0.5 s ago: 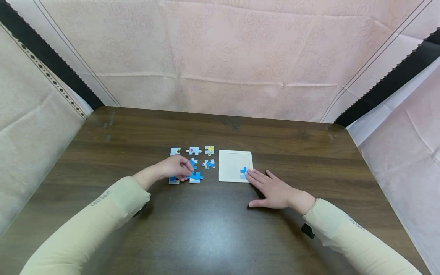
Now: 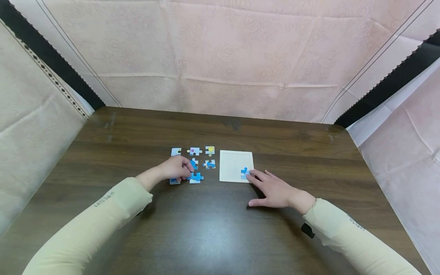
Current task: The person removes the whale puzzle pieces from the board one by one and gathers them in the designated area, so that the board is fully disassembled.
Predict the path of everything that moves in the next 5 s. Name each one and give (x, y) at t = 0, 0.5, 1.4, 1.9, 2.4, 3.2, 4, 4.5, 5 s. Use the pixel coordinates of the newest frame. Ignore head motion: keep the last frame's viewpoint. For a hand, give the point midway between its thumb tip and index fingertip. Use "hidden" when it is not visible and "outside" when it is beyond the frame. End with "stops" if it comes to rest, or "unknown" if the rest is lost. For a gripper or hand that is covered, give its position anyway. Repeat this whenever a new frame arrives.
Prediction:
light blue puzzle corner piece: (245, 173) (245, 173) (245, 173) (245, 173) (249, 174) (249, 168) (223, 165) (215, 173) (213, 177)
left hand: (190, 175) (190, 173) (233, 166) (243, 168) (246, 168) (246, 163) (220, 160) (212, 168) (211, 172)

